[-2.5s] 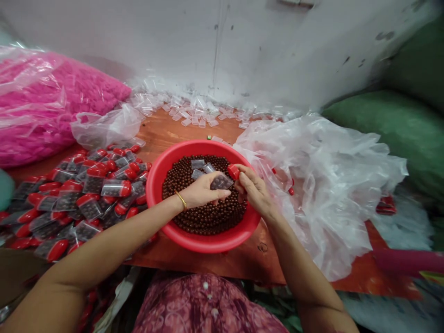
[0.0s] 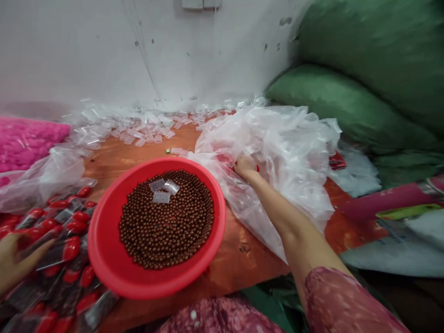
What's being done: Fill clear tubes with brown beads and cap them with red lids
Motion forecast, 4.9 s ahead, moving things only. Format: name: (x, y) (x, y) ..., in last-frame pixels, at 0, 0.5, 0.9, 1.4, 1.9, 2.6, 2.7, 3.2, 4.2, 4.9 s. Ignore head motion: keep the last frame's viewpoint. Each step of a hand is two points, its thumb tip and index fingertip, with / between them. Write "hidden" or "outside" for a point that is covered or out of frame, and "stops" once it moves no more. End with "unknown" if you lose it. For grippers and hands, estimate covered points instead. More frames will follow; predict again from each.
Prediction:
clear plastic tube: (162, 197) (162, 197) (164, 195) (184, 206) (185, 191) (181, 209) (181, 208) (192, 221) (142, 227) (192, 235)
red lid: hidden (265, 175) (218, 187) (209, 193) (211, 192) (183, 204) (183, 204) (194, 221) (148, 222) (193, 234)
right hand: (234, 164)/(236, 164) (264, 182)/(260, 181) (217, 197)/(216, 195) (207, 200)/(203, 197) (208, 199)/(204, 196) (193, 209)/(180, 197) (193, 213)/(178, 199) (195, 207)/(184, 205) (243, 164)/(222, 168) (181, 192)/(164, 190)

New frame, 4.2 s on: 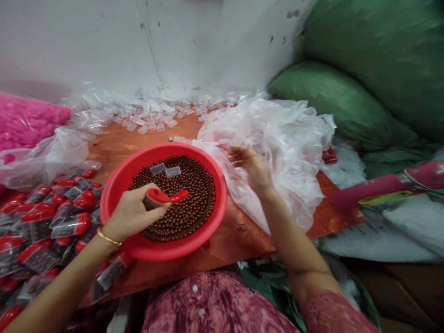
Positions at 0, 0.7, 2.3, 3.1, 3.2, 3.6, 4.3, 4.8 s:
clear plastic tube: (152, 201) (194, 212) hidden hidden hidden hidden hidden hidden
red lid: (159, 195) (200, 208) hidden hidden hidden hidden hidden hidden
clear plastic tube: (173, 171) (173, 171) hidden (181, 177) (181, 178) (179, 180) (187, 171) (185, 167)
left hand: (175, 203)/(168, 203) (198, 216)/(196, 210) (177, 172)/(178, 171) (182, 174)/(179, 181) (185, 178)/(181, 182) (179, 182)/(179, 186) (190, 176)/(189, 173) (185, 178)/(185, 166)
right hand: (249, 146)/(227, 152) (190, 169)/(173, 170) (258, 171)/(258, 170) (258, 171)/(258, 169) stops

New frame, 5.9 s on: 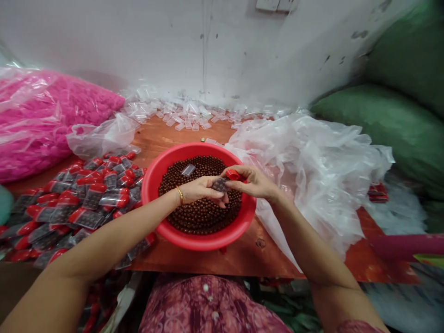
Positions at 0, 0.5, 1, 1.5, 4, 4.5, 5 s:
clear plastic tube: (221, 184) (219, 179) (216, 182) (224, 197) hidden hidden hidden
red lid: (232, 175) (228, 166) (222, 177) (232, 195) hidden hidden hidden
large translucent plastic bag: (312, 178) (312, 178) (312, 178) (312, 178) (302, 166) (318, 152) (315, 159)
left hand: (227, 197)/(227, 192) (228, 190)/(224, 183) (224, 191)/(219, 189) (225, 207)/(220, 203) unknown
right hand: (226, 185)/(225, 183) (231, 171)/(221, 168) (228, 188)/(217, 169) (239, 167)/(220, 171) (252, 140)/(254, 145) (243, 170)/(244, 159) (269, 174)/(265, 171)

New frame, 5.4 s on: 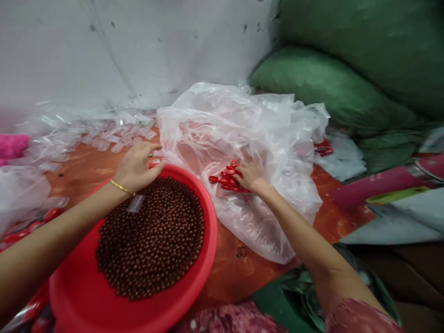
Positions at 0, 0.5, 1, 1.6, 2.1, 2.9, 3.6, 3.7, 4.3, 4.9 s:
clear plastic tube: (136, 203) (138, 205) (152, 210) (151, 215) (141, 213) (162, 211) (169, 234) (172, 238) (169, 222) (169, 224)
red lid: hidden (219, 190) (181, 216) (183, 215) (185, 215) (182, 207) (182, 215) (180, 219) (168, 214) (167, 224)
left hand: (164, 163)/(161, 149) (133, 205)/(129, 206) (138, 214)/(150, 207) (141, 223)/(143, 219) (140, 215)/(139, 221) (160, 229)/(164, 203) (161, 259)/(175, 239) (163, 263)/(177, 243) (169, 239)/(171, 223) (170, 239)/(165, 238)
right hand: (235, 174)/(237, 172) (214, 199)/(210, 195) (179, 224)/(178, 227) (179, 225)/(177, 225) (178, 223)/(178, 226) (180, 216)/(179, 215) (174, 229)/(171, 223) (175, 230)/(172, 226) (171, 222)/(164, 206) (166, 231)/(162, 218)

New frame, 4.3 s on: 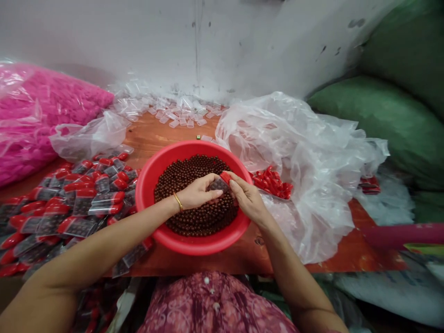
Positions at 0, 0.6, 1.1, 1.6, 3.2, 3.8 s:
clear plastic tube: (219, 186) (217, 188) (218, 203) (148, 171) hidden hidden
red lid: (226, 178) (224, 184) (224, 200) (155, 164) hidden hidden
bunch of clear plastic tubes: hidden hidden hidden hidden (208, 145) (211, 120)
left hand: (226, 194)/(223, 186) (222, 197)/(216, 195) (217, 211)/(215, 204) (160, 174)/(153, 176) (200, 153)/(205, 143) (208, 133)/(211, 121)
right hand: (231, 182)/(220, 172) (228, 186)/(218, 180) (214, 168)/(200, 161) (208, 129)/(203, 134) (208, 154)/(207, 138) (210, 130)/(210, 113)

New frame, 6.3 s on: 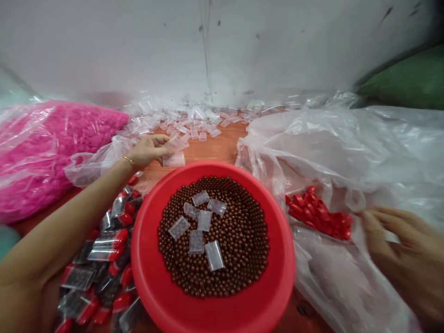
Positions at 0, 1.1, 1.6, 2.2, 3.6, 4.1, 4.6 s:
clear plastic tube: hidden (234, 239) hidden hidden (226, 236) (235, 208) (238, 243)
red lid: hidden (305, 207) (298, 242) (272, 225) (280, 219) (281, 224) (300, 232)
left hand: (176, 154)/(175, 150) (228, 244)/(225, 240) (212, 232)/(220, 223) (221, 245)/(219, 254) (229, 238)/(230, 244) (240, 220)/(239, 208) (257, 261)/(244, 236)
right hand: (366, 211)/(348, 209) (300, 213)/(304, 209) (300, 257)/(292, 237) (275, 239)/(269, 223) (271, 224)/(269, 213) (270, 224)/(274, 217) (274, 234)/(277, 230)

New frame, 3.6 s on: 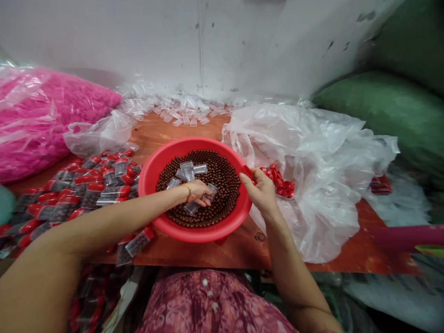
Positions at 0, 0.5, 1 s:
clear plastic tube: (210, 191) (218, 172) (219, 182)
red lid: (248, 173) (248, 176) (257, 172)
left hand: (212, 193)/(213, 196) (221, 180)/(222, 172) (230, 186)/(223, 182)

